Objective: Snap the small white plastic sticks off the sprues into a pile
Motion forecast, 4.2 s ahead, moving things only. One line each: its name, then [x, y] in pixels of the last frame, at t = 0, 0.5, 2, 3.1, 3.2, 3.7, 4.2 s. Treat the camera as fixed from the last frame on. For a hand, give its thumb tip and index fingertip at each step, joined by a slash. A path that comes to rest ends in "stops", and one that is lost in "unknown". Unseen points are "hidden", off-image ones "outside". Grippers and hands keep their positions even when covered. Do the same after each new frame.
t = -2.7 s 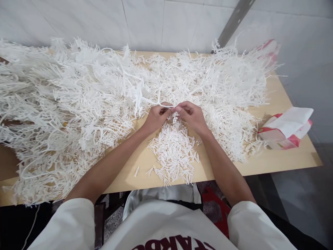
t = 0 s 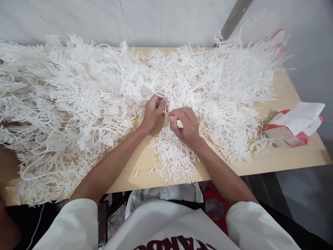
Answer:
left hand: [168, 97]/[167, 101] [173, 104]/[169, 107] [169, 100]/[164, 106] [165, 95]/[162, 102] [165, 95]/[163, 101] [168, 99]/[166, 105] [160, 92]/[159, 100]
right hand: [171, 119]/[167, 118] [173, 110]/[177, 117] [172, 118]/[177, 128] [162, 127]/[167, 132] [168, 118]/[166, 118] [168, 112]/[169, 117] [160, 132]/[165, 138]

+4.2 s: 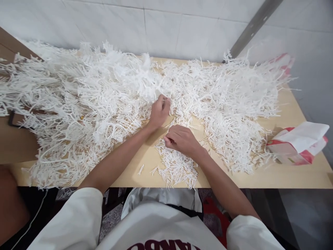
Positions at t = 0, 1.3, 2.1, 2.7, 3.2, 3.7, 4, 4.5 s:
white branched plastic sprue: [158, 91] [157, 94] [164, 98] [166, 101] [167, 104] [167, 100] [166, 99] [163, 95]
left hand: [170, 98]/[168, 104] [169, 98]/[168, 104] [177, 106]/[181, 108] [181, 113]/[180, 113] [181, 117]/[179, 119] [181, 111]/[182, 111] [181, 113]/[182, 112] [172, 108]/[172, 111]
right hand: [167, 134]/[171, 140] [168, 135]/[170, 139] [177, 116]/[179, 107] [182, 113]/[183, 113] [185, 117]/[185, 120] [182, 113]/[181, 109] [182, 114]/[181, 112] [182, 118]/[183, 124]

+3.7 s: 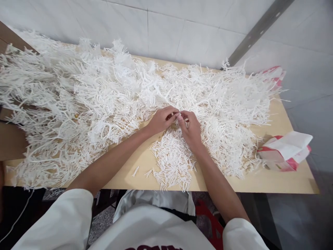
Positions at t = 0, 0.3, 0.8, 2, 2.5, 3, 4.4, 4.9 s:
white branched plastic sprue: [165, 103] [165, 102] [162, 97] [166, 101] [166, 103] [165, 101] [172, 108] [184, 127]
left hand: [179, 114]/[180, 114] [179, 116]/[179, 116] [170, 110]/[170, 114] [178, 113]/[177, 115] [173, 119]/[175, 120] [176, 113]/[177, 113] [178, 128]/[180, 127] [179, 138]/[177, 139]
right hand: [180, 117]/[179, 113] [180, 118]/[179, 116] [179, 121]/[181, 127] [176, 120]/[176, 121] [178, 125]/[179, 128] [178, 119]/[180, 118] [187, 116]/[189, 111] [182, 123]/[178, 114]

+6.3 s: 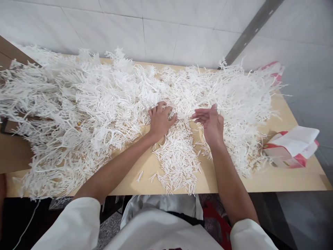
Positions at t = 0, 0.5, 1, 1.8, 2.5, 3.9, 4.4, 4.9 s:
white plastic sprue with sticks: hidden [187, 117] [199, 124] [182, 115] [182, 118] [180, 122] [179, 114] [181, 119]
left hand: [175, 115]/[172, 110] [185, 120]/[183, 111] [173, 108]/[174, 105] [183, 119]/[180, 117] [178, 118]/[182, 115] [175, 120]/[173, 123] [177, 114]/[176, 114] [178, 120]/[180, 117]
right hand: [213, 107]/[197, 110] [189, 118]/[186, 113] [209, 120]/[200, 128] [185, 118]/[186, 121] [185, 119]/[183, 115] [186, 122]/[187, 130] [189, 115]/[189, 114] [184, 119]/[180, 119]

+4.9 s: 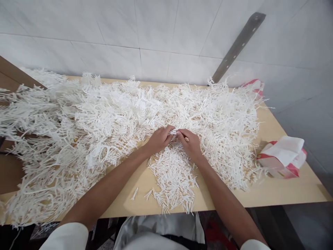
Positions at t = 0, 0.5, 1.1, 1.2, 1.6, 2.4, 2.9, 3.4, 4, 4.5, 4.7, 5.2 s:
left hand: [172, 134]/[175, 131] [173, 137]/[174, 134] [173, 131]/[173, 128] [173, 131]/[172, 127] [178, 133]/[171, 133] [179, 136]/[173, 139] [178, 136]/[166, 137] [177, 138]/[166, 138] [174, 135]/[168, 137] [171, 135]/[167, 137] [173, 133]/[165, 136] [174, 137]/[173, 137]
right hand: [178, 133]/[174, 132] [182, 133]/[180, 139] [177, 133]/[174, 130] [177, 134]/[174, 132] [181, 130]/[179, 130] [181, 130]/[180, 133] [179, 131]/[177, 132] [179, 131]/[179, 135] [178, 132]/[178, 135] [179, 133]/[179, 137] [177, 133]/[177, 136] [181, 132]/[181, 135]

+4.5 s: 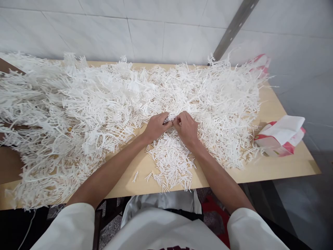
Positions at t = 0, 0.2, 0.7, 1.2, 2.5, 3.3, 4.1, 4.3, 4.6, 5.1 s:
white plastic sprue with sticks: [170, 119] [169, 116] [174, 118] [164, 111] [167, 118] [167, 118] [168, 117] [168, 119] [171, 119] [173, 115]
left hand: [169, 120]/[164, 122] [170, 117]/[162, 121] [172, 121]/[170, 122] [165, 110]/[162, 115] [168, 115]/[162, 119] [169, 112]/[163, 117] [170, 113]/[168, 126] [169, 113]/[167, 127] [174, 124]/[171, 125] [173, 116]/[171, 114]
right hand: [177, 117]/[176, 121] [174, 117]/[175, 120] [179, 116]/[178, 119] [178, 113]/[175, 109] [171, 123]/[173, 128] [166, 124]/[167, 122] [177, 115]/[174, 110] [170, 121]/[169, 114] [174, 118]/[173, 116] [180, 112]/[179, 112]

